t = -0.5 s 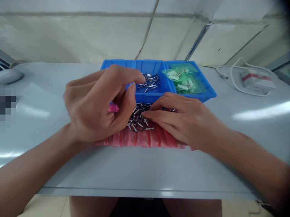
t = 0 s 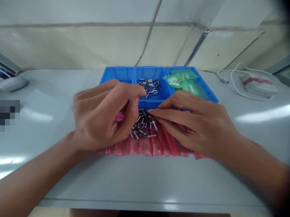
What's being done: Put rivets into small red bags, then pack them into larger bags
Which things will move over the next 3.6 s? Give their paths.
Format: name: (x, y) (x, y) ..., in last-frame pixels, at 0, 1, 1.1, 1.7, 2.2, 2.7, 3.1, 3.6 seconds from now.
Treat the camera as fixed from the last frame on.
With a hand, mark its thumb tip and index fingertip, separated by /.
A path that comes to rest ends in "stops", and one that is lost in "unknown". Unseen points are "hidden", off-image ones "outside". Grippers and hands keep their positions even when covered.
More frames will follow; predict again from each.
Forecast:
left hand: (133, 99)/(143, 97) (146, 108)/(143, 114) (148, 108)/(144, 114) (128, 88)/(125, 105) (134, 95)/(129, 109) (151, 110)/(145, 112) (152, 110)/(145, 110) (130, 87)/(130, 102)
right hand: (161, 117)/(150, 116) (168, 103)/(174, 96) (168, 104)/(175, 96) (156, 121)/(143, 121) (157, 118)/(147, 124) (170, 109)/(177, 101) (175, 106)/(181, 101) (171, 107)/(161, 101)

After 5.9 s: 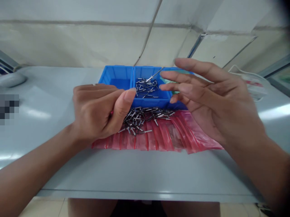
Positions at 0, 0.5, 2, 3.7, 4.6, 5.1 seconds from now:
right hand: (175, 89)/(173, 69) (159, 115)/(148, 118) (162, 115)/(169, 99) unknown

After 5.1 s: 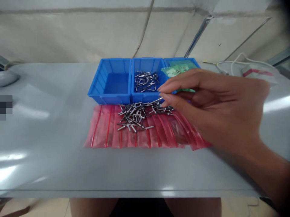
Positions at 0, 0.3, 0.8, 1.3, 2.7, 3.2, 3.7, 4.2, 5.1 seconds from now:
right hand: (167, 93)/(164, 93) (167, 94)/(158, 86) (147, 129)/(139, 127) (156, 114)/(138, 115) (165, 97)/(171, 90) (156, 115)/(148, 113) (161, 116)/(146, 116) (166, 97)/(168, 93) (160, 112)/(147, 114)

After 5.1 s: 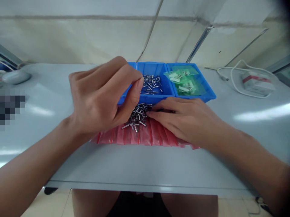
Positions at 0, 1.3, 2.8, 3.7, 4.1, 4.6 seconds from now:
silver blind rivet: hidden hidden (164, 102) (160, 101) (162, 96) hidden
left hand: (134, 79)/(135, 85) (148, 101)/(141, 101) (150, 107)/(152, 94) (155, 99)/(142, 102) (146, 94)/(142, 97) (134, 83)/(139, 84)
right hand: (161, 112)/(149, 114) (166, 103)/(172, 95) (164, 105)/(166, 103) (165, 99)/(168, 96) (170, 95)/(175, 87) (158, 113)/(145, 113)

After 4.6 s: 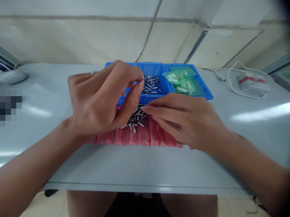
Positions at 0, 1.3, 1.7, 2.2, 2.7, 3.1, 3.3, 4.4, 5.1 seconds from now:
silver blind rivet: hidden (156, 103) (156, 97) hidden hidden hidden hidden hidden hidden
left hand: (133, 84)/(138, 85) (151, 102)/(149, 103) (148, 99)/(145, 90) (134, 86)/(139, 81) (135, 90)/(141, 89) (144, 99)/(143, 98) (138, 95)/(143, 97) (135, 86)/(134, 89) (137, 92)/(137, 95)
right hand: (157, 114)/(144, 113) (161, 104)/(162, 99) (164, 97)/(167, 95) (166, 97)/(157, 87) (155, 119)/(143, 121) (172, 97)/(175, 86) (171, 97)/(176, 86) (158, 112)/(149, 112) (162, 109)/(153, 111)

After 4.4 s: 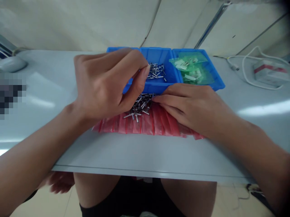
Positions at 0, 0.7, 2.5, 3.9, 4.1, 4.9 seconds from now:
left hand: (141, 72)/(140, 76) (142, 78)/(142, 82) (117, 67)/(120, 43) (155, 104)/(155, 83) (152, 95)/(152, 96) (142, 76)/(128, 95)
right hand: (163, 102)/(154, 103) (168, 99)/(157, 101) (172, 93)/(170, 100) (174, 84)/(176, 85) (170, 86)/(174, 85) (180, 83)/(170, 73)

